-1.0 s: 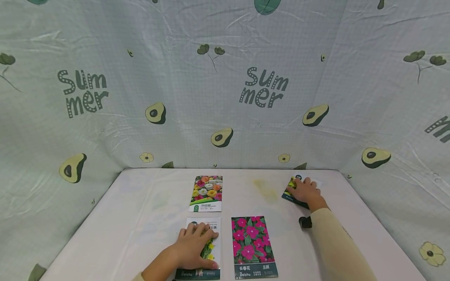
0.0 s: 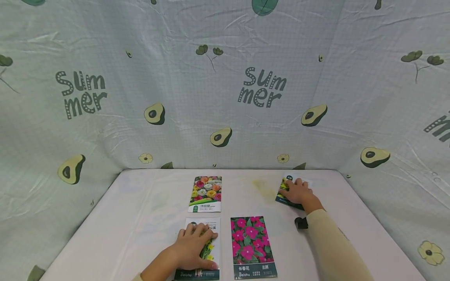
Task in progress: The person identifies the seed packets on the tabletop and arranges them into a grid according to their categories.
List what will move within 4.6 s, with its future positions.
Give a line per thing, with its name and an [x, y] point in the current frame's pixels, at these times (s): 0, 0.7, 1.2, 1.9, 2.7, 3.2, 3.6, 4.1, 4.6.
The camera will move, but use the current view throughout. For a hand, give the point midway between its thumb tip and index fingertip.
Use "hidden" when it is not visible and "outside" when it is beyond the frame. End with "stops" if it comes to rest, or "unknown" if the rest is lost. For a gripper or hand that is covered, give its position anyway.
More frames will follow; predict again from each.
yellow flower seed packet: [293, 193] [287, 193] [283, 193] [278, 192] [273, 192] stops
right hand: [281, 187] [274, 188] [270, 189] [263, 190] [259, 190] stops

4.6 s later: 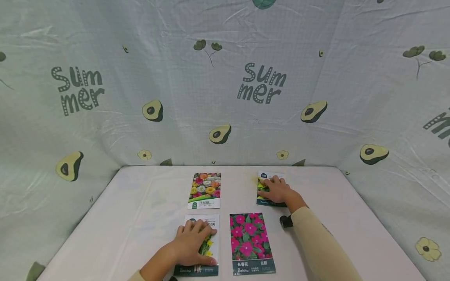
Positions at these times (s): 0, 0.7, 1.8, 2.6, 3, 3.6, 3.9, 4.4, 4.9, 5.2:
yellow flower seed packet: [271, 189] [271, 188] [263, 189] [255, 189] [252, 190] [249, 190] [248, 190] [246, 190] stops
right hand: [257, 187] [256, 187] [249, 188] [241, 189] [238, 189] [236, 190] [234, 190] [232, 191] stops

